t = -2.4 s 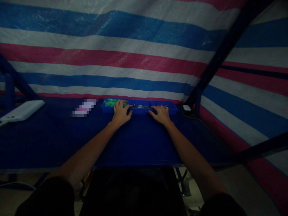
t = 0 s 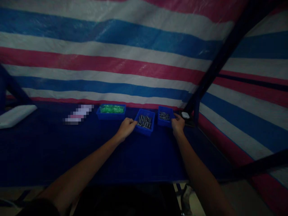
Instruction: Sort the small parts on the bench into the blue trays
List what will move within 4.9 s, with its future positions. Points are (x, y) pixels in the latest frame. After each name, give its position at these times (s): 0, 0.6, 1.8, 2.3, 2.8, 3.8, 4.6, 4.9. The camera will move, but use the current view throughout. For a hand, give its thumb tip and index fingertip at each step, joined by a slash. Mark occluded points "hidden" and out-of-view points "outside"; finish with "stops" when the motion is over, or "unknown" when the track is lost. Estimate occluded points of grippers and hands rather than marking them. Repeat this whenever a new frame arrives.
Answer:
blue plastic tray: (145, 122) (141, 116) (141, 115) (139, 113) (138, 113) (136, 112) (132, 110) (131, 111)
blue plastic tray: (166, 116) (164, 116) (160, 117) (158, 117) (158, 117) (160, 114) (159, 113) (158, 113)
bunch of thin metal pins: (165, 116) (164, 117) (168, 124) (168, 130) (167, 128) (165, 130) (162, 132) (150, 136)
bunch of short grey tubes: (145, 122) (141, 117) (141, 114) (139, 113) (138, 112) (136, 112) (132, 111) (131, 111)
left hand: (137, 121)/(135, 126) (135, 112)/(130, 109) (143, 117)/(139, 110) (141, 117)/(134, 110) unknown
right hand: (173, 118)/(175, 114) (172, 117)/(172, 114) (166, 113)/(167, 112) (162, 114)/(162, 111) (159, 114)/(163, 110) (161, 116)/(161, 109) (162, 118)/(159, 110) (163, 117)/(165, 107)

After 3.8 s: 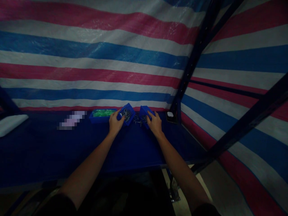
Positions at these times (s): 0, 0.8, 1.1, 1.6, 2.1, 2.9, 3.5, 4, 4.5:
blue plastic tray: (126, 114) (123, 113) (122, 114) (118, 114) (115, 114) (117, 115) (119, 115) (118, 115) (117, 115)
blue plastic tray: (146, 115) (145, 113) (145, 114) (139, 107) (138, 114) (146, 112) (156, 109) (155, 111) (154, 109)
bunch of thin metal pins: (141, 120) (141, 122) (144, 127) stops
bunch of short grey tubes: (126, 115) (123, 114) (123, 114) (120, 114) (118, 115) (119, 116) (122, 115) (120, 116) (118, 117)
left hand: (124, 116)/(121, 109) (119, 115)/(116, 109) (118, 114)/(115, 109) (115, 114)/(112, 109) (111, 113)/(108, 109) (114, 115)/(112, 110) (118, 116)/(114, 112) unknown
right hand: (147, 116)/(148, 111) (149, 118)/(146, 112) (150, 117)/(151, 109) (143, 110)/(140, 105) (139, 120)/(134, 117) (154, 114)/(149, 108) (164, 113)/(166, 104) (163, 111)/(164, 108) (159, 106)/(161, 106)

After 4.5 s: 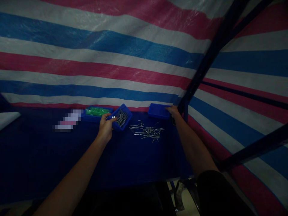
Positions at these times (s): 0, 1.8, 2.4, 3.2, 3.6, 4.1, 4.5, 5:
blue plastic tray: (96, 114) (96, 114) (96, 114) (96, 114) (96, 114) (96, 114) (101, 117) (146, 120)
blue plastic tray: (121, 118) (131, 123) (124, 111) (134, 107) (136, 106) (135, 105) (135, 100) (135, 100)
blue plastic tray: (159, 111) (155, 114) (155, 114) (156, 111) (155, 111) (156, 111) (155, 106) (155, 106)
bunch of short grey tubes: (121, 118) hidden (131, 126) stops
bunch of green plastic bags: (97, 112) (97, 112) (97, 112) (97, 112) (97, 112) (97, 112) (102, 116) (139, 121)
left hand: (116, 118)/(112, 115) (130, 132)/(131, 128) (119, 127)/(120, 123) (127, 106)/(127, 104) (133, 111)/(134, 115) (133, 109)/(135, 107) (99, 122)/(105, 110) (143, 129)/(142, 106)
right hand: (165, 108)/(167, 107) (134, 123)/(138, 118) (137, 122)/(136, 121) (150, 111)/(149, 112) (149, 111)/(149, 113) (151, 111)/(150, 112) (146, 111)/(144, 113) (136, 132)/(147, 117)

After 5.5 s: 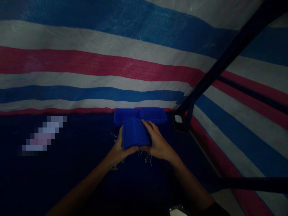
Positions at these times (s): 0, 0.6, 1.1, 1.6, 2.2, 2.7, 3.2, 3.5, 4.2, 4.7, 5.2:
blue plastic tray: (136, 133) (139, 124) (97, 119) (99, 119) (96, 121) (95, 124) stops
small green plastic bag: hidden (129, 185) (129, 185) (129, 185) (129, 185) (129, 185) (129, 185) (133, 177) (131, 172) stops
left hand: (136, 146)/(127, 126) (133, 155)/(122, 114) (93, 135)/(95, 106) (112, 120)/(111, 104) (121, 118)/(119, 112) (115, 123)/(118, 119) (132, 184)/(135, 169) (136, 197)/(137, 176) (118, 173)/(118, 162) (116, 153)/(118, 146) (129, 167)/(130, 155)
right hand: (141, 148)/(142, 121) (142, 146)/(148, 112) (142, 148)/(143, 128) (140, 111)/(144, 106) (141, 118)/(140, 111) (151, 114)/(149, 110) (139, 144)/(137, 137) (140, 143)/(137, 138) (126, 162)/(125, 161) (129, 161)/(124, 158) (134, 150)/(128, 141)

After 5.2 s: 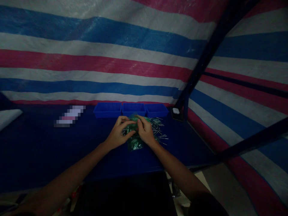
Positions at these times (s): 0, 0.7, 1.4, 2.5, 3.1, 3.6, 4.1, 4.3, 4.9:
small green plastic bag: (131, 124) (106, 105) (104, 112) stops
small green plastic bag: hidden hidden (130, 125) (121, 115) (124, 118) (124, 119) (122, 119) (122, 118) (120, 121)
left hand: (133, 131)/(135, 124) (110, 106)/(112, 109) (129, 124)/(127, 126) (115, 115)/(115, 115) (116, 115)/(123, 118) (120, 120)/(122, 118) (117, 115)/(120, 119) (119, 118)/(119, 116) (121, 119)/(122, 121)
right hand: (138, 120)/(133, 116) (136, 125)/(130, 122) (134, 125)/(131, 125) (131, 119)/(125, 114) (130, 119)/(126, 117) (129, 115)/(126, 122) (131, 122)/(123, 118) (130, 120)/(124, 118) (128, 124)/(120, 118)

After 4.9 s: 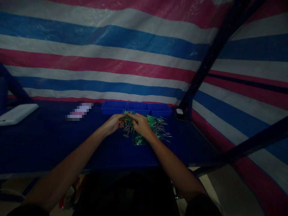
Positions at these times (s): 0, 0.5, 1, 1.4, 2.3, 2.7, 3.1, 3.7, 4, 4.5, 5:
small green plastic bag: hidden hidden (139, 119) (131, 112) (131, 118) (134, 119) (135, 119) (130, 119) (130, 118) (131, 118) (133, 118)
left hand: (127, 114)/(128, 117) (129, 115)/(130, 119) (132, 115)/(135, 121) (128, 115)/(128, 113) (128, 116)/(128, 118) (123, 109)/(124, 112) (127, 116)/(129, 115) (126, 116)/(126, 115) (128, 114)/(126, 112) (136, 124)/(139, 126) (129, 112)/(131, 116)
right hand: (134, 120)/(126, 113) (147, 117)/(151, 113) (144, 116)/(143, 116) (133, 117)/(132, 119) (139, 118)/(133, 114) (149, 112)/(148, 111) (146, 121)/(145, 117) (135, 119)/(134, 119) (133, 121)/(132, 120) (135, 114)/(134, 122) (140, 119)/(132, 113)

